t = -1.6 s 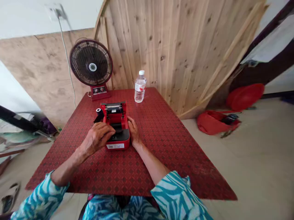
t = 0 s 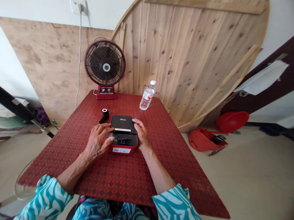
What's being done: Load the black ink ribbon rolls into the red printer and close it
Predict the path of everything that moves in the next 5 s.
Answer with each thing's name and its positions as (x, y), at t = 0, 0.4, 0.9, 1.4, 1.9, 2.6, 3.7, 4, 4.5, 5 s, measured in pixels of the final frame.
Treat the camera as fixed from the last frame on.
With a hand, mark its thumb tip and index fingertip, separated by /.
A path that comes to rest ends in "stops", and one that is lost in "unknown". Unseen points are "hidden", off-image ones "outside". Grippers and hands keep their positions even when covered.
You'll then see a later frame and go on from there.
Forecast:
black ink ribbon roll: hidden hidden hidden hidden (122, 132) (123, 129) (117, 113) (98, 110) (95, 109) (97, 114)
left hand: (112, 137)/(114, 130) (107, 132)/(112, 128) (111, 133)/(113, 123) (112, 134)/(113, 123) (111, 134)/(113, 123) (123, 127)/(126, 129) (112, 114)/(113, 108) (98, 111)/(95, 107) (92, 109)/(92, 104) (102, 111)/(104, 109)

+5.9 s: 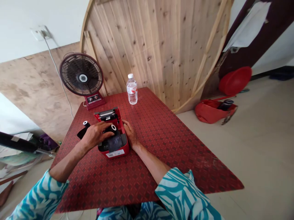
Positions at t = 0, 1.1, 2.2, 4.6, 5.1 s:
black ink ribbon roll: (111, 128) (113, 132) (109, 134) (113, 135) (113, 135)
left hand: (113, 132)/(113, 125) (112, 138)/(114, 138) (111, 154)/(113, 147) (102, 143)/(104, 131) (101, 133)/(104, 130)
right hand: (124, 124)/(120, 120) (125, 124)/(121, 120) (122, 110)/(117, 114) unknown

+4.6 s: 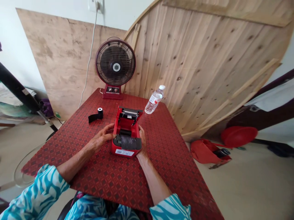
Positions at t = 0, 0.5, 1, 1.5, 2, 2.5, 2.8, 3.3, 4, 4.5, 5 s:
black ink ribbon roll: (100, 113) (100, 113) (100, 113) (100, 113) (100, 113) (100, 113) (100, 113) (98, 111) (127, 128) (125, 131) (127, 132)
black ink ribbon roll: (125, 132) (125, 132) (127, 132) (127, 129) (106, 107) (108, 114) stops
left hand: (116, 135)/(118, 124) (119, 126)/(121, 124) (124, 132)/(128, 131) (124, 130)/(132, 125) (105, 109)/(107, 102) (107, 111)/(107, 107) (99, 112)/(99, 108) (101, 110)/(99, 108) (126, 131)/(129, 126) (127, 130)/(129, 128) (125, 135)/(125, 136)

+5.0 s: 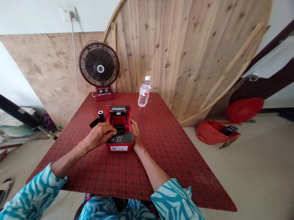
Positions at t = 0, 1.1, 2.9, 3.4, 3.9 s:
left hand: (116, 132)/(118, 133) (115, 145)/(118, 141) (108, 133)/(110, 125) stops

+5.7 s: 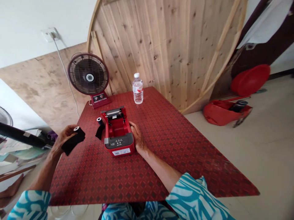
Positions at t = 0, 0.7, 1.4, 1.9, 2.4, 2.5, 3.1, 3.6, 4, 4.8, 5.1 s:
black ink ribbon roll: (79, 133) (92, 131) stops
black ink ribbon roll: (101, 123) (101, 123) (98, 123) (119, 130) (117, 133) (118, 132) (119, 130) (119, 132) (118, 133) (115, 134) (115, 134)
left hand: (82, 133)/(79, 130) (97, 123)/(96, 120) (100, 125)/(98, 119) (118, 131)/(120, 127) (119, 132)/(121, 130) (118, 137)/(119, 133) (116, 137)/(119, 138) (119, 151)/(121, 146) (117, 150)/(121, 146) stops
right hand: (131, 126)/(127, 122) (132, 126)/(128, 122) (131, 126)/(127, 122) (131, 126)/(127, 122) (131, 126)/(127, 122) (131, 126)/(127, 122) (131, 126)/(127, 122) (131, 126)/(127, 122) (131, 126)/(125, 123) (130, 126)/(128, 123) (129, 118)/(127, 113)

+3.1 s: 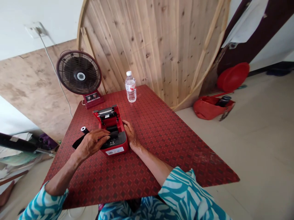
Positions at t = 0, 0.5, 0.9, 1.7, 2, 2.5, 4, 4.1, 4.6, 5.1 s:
black ink ribbon roll: (112, 130) (112, 132) (111, 132) (108, 134) (108, 134) hidden hidden (108, 129) (108, 129) (112, 128)
left hand: (109, 137)/(112, 137) (112, 150)/(114, 146) (110, 150)/(114, 146) (109, 151)/(113, 146) (109, 151)/(114, 147) (109, 151)/(114, 147) (101, 140)/(103, 130) (101, 140)/(102, 130) (100, 139)/(98, 128) (112, 130)/(116, 127)
right hand: (124, 125)/(121, 121) (125, 125)/(121, 121) (124, 125)/(119, 122) (124, 125)/(121, 121) (122, 117)/(120, 112) (123, 122)/(122, 127) unknown

